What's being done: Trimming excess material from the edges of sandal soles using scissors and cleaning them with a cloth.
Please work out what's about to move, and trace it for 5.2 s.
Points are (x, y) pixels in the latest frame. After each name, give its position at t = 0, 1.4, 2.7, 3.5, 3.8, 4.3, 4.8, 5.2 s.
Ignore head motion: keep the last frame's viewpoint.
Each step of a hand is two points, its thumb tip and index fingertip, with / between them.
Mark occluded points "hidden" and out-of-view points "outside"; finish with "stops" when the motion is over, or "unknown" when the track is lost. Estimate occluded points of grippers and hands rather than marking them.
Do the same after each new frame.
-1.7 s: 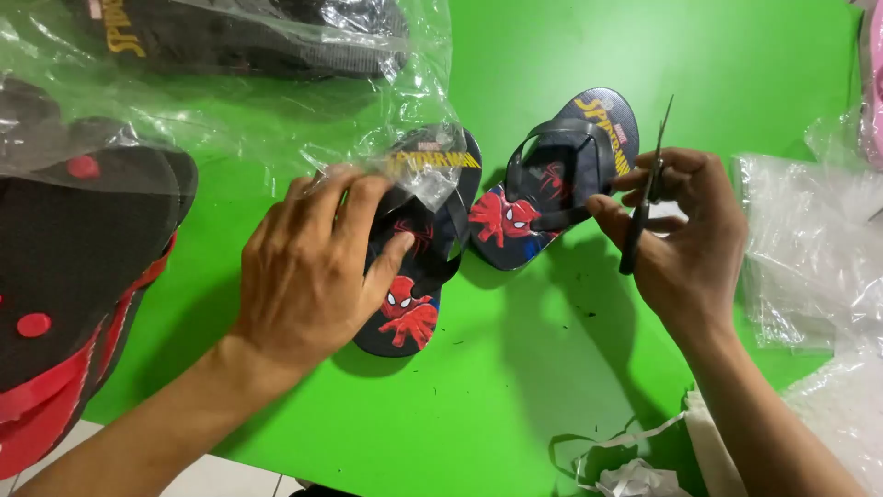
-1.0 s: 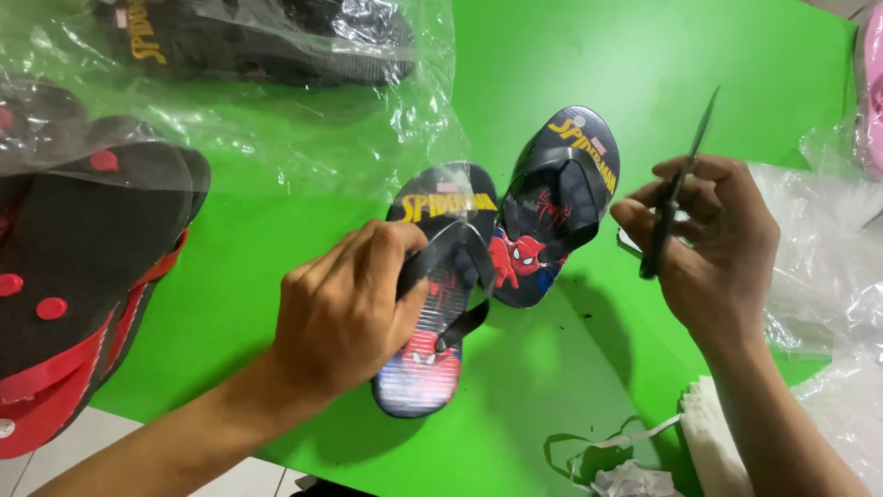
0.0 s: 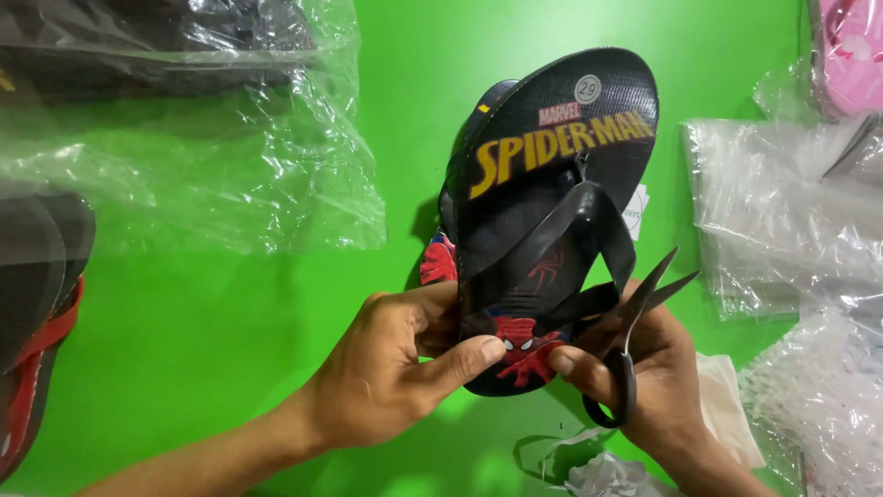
black Spider-Man flip-flop: (541, 228) (463, 323) (450, 332) (428, 353) (440, 354) (446, 359) (443, 364) (435, 369)
black-handled scissors: (632, 315) (567, 398) (555, 370) (544, 386) (542, 389) (548, 396) (549, 398) (556, 401)
left hand: (502, 350)/(520, 324) (502, 426)/(422, 185) (430, 332)/(413, 211) (452, 360)/(440, 232) (461, 363)/(453, 240) (463, 369)/(458, 244) (462, 372)/(461, 241) (455, 376)/(471, 244)
right hand: (553, 356)/(582, 336) (523, 406)/(542, 377) (526, 417)/(523, 370) (508, 425)/(518, 378) (557, 438)/(519, 439) (546, 449)/(524, 441) (558, 451)/(531, 441) (569, 454)/(537, 444)

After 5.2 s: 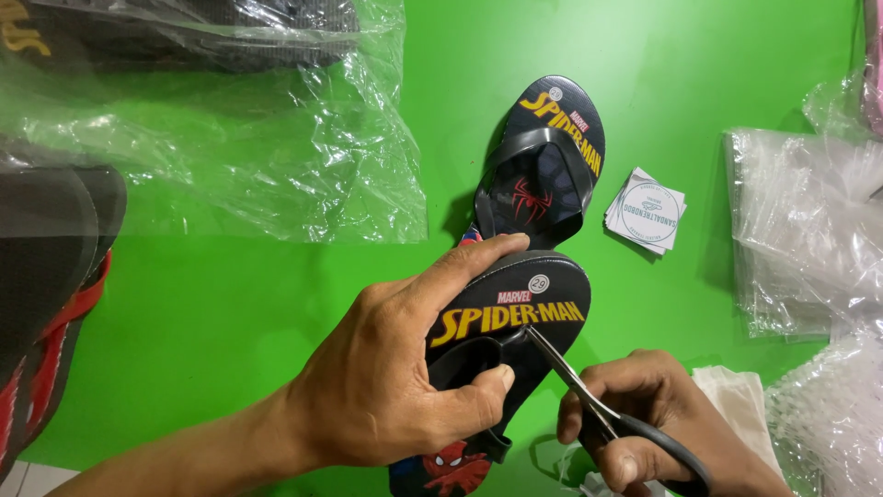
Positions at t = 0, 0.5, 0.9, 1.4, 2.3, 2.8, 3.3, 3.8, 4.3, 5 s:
black Spider-Man flip-flop: (483, 366) (485, 369) (476, 370) (476, 375) (526, 365) (537, 350) (568, 381) (570, 374) (543, 365) (551, 352)
black-handled scissors: (593, 406) (589, 404) (594, 409) (587, 415) (650, 346) (612, 408) (694, 326) (693, 346) (665, 402) (688, 417)
left hand: (504, 375)/(524, 240) (496, 380)/(532, 248) (490, 384)/(541, 255) (484, 390)/(547, 269) (492, 344)/(483, 258) (498, 324)/(485, 243) (508, 337)/(503, 264) (511, 354)/(503, 274) (528, 351)/(483, 284) (521, 342)/(502, 269)
right hand: (612, 461)/(567, 447) (588, 460)/(577, 456) (634, 472)/(572, 455) (607, 483)/(577, 465) (582, 392)/(610, 322) (523, 402)/(598, 366) (606, 340)/(648, 312) (607, 344)/(663, 321) (583, 384)/(636, 369) (589, 411)/(656, 373)

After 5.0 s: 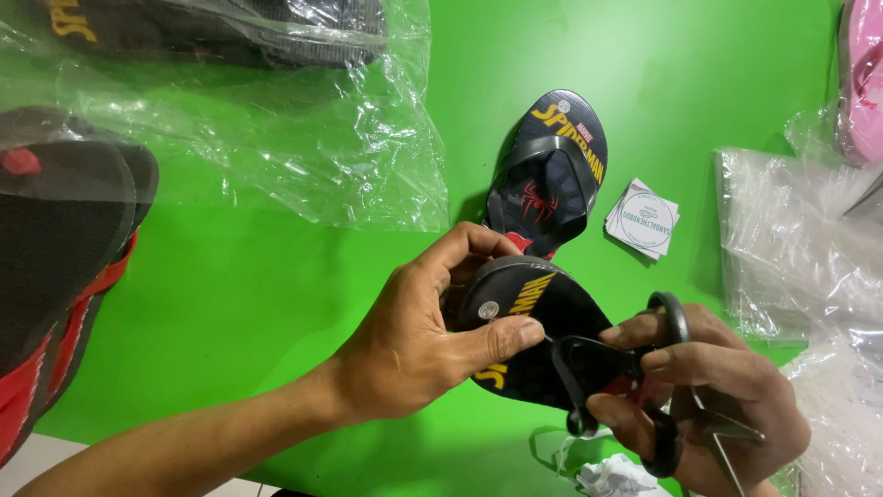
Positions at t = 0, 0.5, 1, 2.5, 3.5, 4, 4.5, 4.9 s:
black Spider-Man flip-flop: (563, 345) (536, 343) (526, 367) (525, 378) (525, 343) (525, 313) (516, 271) (521, 274)
black-handled scissors: (687, 407) (661, 397) (602, 402) (601, 411) (630, 388) (630, 351) (656, 351) (667, 350)
left hand: (538, 333)/(519, 267) (566, 405)/(565, 269) (552, 410)/(547, 323) (552, 404)/(540, 337) (530, 282)/(530, 277) (490, 247)/(508, 216) (457, 223)/(461, 177) (469, 230)/(468, 183)
right hand: (595, 403)/(659, 366) (573, 419)/(612, 386) (576, 456)/(580, 386) (570, 434)/(600, 403) (585, 425)/(588, 381) (576, 382)/(586, 338) (607, 385)/(593, 331) (615, 380)/(614, 352)

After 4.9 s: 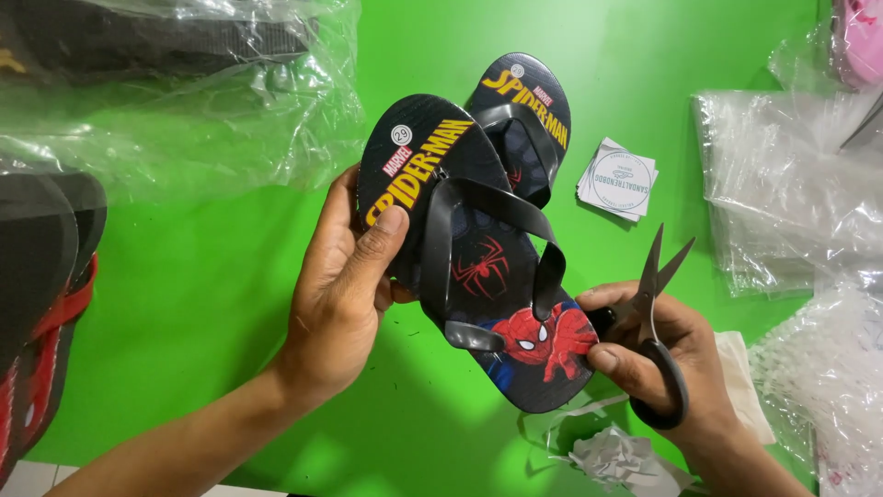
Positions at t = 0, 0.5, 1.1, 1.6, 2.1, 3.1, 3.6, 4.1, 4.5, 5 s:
black Spider-Man flip-flop: (476, 254) (473, 248) (574, 313) (527, 351) (497, 273) (524, 249) (536, 260) (523, 272) (506, 278) (510, 279)
black-handled scissors: (644, 315) (650, 365) (775, 287) (689, 271) (636, 293) (615, 312) (601, 321) (597, 340) (595, 295) (608, 291)
left hand: (397, 215)/(402, 165) (397, 219)/(374, 156) (475, 281)/(461, 252) (494, 313)/(525, 269) (435, 251)/(462, 203) (524, 367)/(523, 289) (518, 361)/(540, 352) (534, 390)/(548, 367) (514, 327)/(530, 289) (515, 331)/(525, 315)
right hand: (592, 353)/(592, 323) (573, 387)/(625, 321) (717, 305)/(716, 280) (661, 299)/(639, 265) (592, 336)/(587, 294) (562, 360)/(574, 290) (557, 370)/(584, 288) (558, 381)/(589, 304) (559, 346)/(565, 280) (569, 338)/(568, 278)

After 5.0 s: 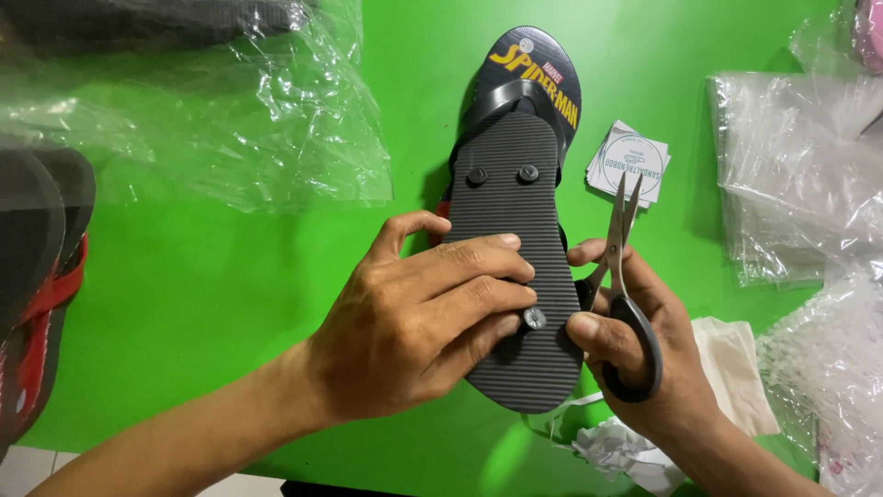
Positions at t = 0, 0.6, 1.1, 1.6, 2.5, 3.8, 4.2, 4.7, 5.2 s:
black Spider-Man flip-flop: (513, 260) (501, 268) (501, 265) (493, 266) (485, 260) (485, 260) (487, 260) (497, 260) (488, 268)
black-handled scissors: (614, 273) (594, 288) (597, 281) (593, 283) (571, 326) (571, 331) (589, 337) (592, 303) (604, 309)
left hand: (519, 313)/(530, 296) (505, 306)/(506, 308) (496, 296)/(494, 299) (490, 297)/(483, 299) (486, 290)/(485, 296) (488, 297)/(483, 296) (495, 305)/(488, 303) (501, 306)/(501, 296) (479, 289)/(476, 245)
right hand: (573, 320)/(572, 260) (554, 333)/(564, 286) (556, 328)/(559, 280) (554, 332)/(557, 284) (585, 332)/(578, 288) (562, 341)/(563, 299) (564, 393)/(571, 316) (539, 357)/(554, 316) (546, 361)/(563, 319)

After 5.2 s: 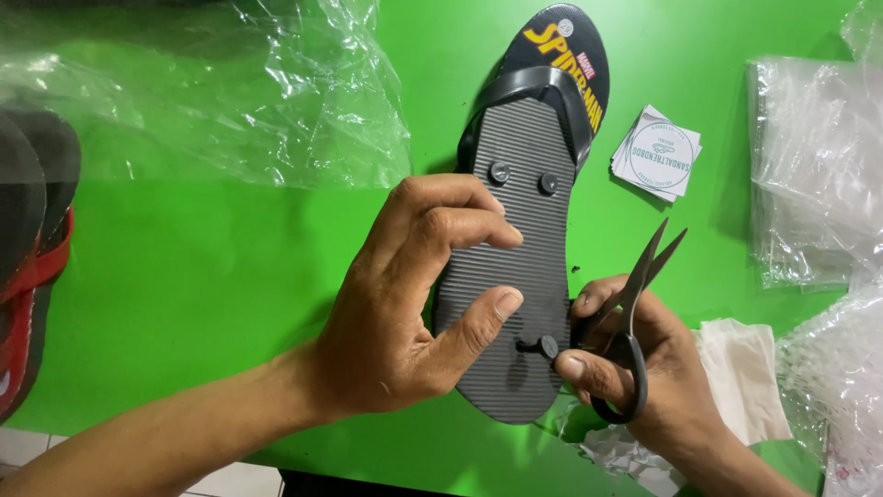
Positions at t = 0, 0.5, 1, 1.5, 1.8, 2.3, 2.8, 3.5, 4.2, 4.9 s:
black Spider-Man flip-flop: (510, 262) (546, 269) (545, 273) (547, 244) (505, 281) (535, 237) (525, 243) (521, 232) (462, 179) (467, 191)
black-handled scissors: (628, 309) (688, 302) (699, 294) (672, 239) (651, 182) (753, 262) (727, 257) (744, 269) (625, 318) (618, 322)
left hand: (509, 289)/(508, 240) (553, 458)/(597, 319) (522, 289)/(523, 269) (466, 293)/(519, 234) (494, 330)/(480, 272) (444, 193)/(479, 178) (458, 182)/(493, 182) (511, 297)/(557, 275) (482, 291)/(505, 239) (480, 276)/(490, 206)
right hand: (563, 361)/(581, 317) (630, 349)/(625, 300) (630, 342)/(634, 284) (603, 297)/(617, 225) (601, 206)/(613, 175) (666, 296)/(687, 259) (651, 282)/(668, 259) (658, 289)/(681, 265) (594, 314)/(627, 280) (592, 320)/(621, 293)

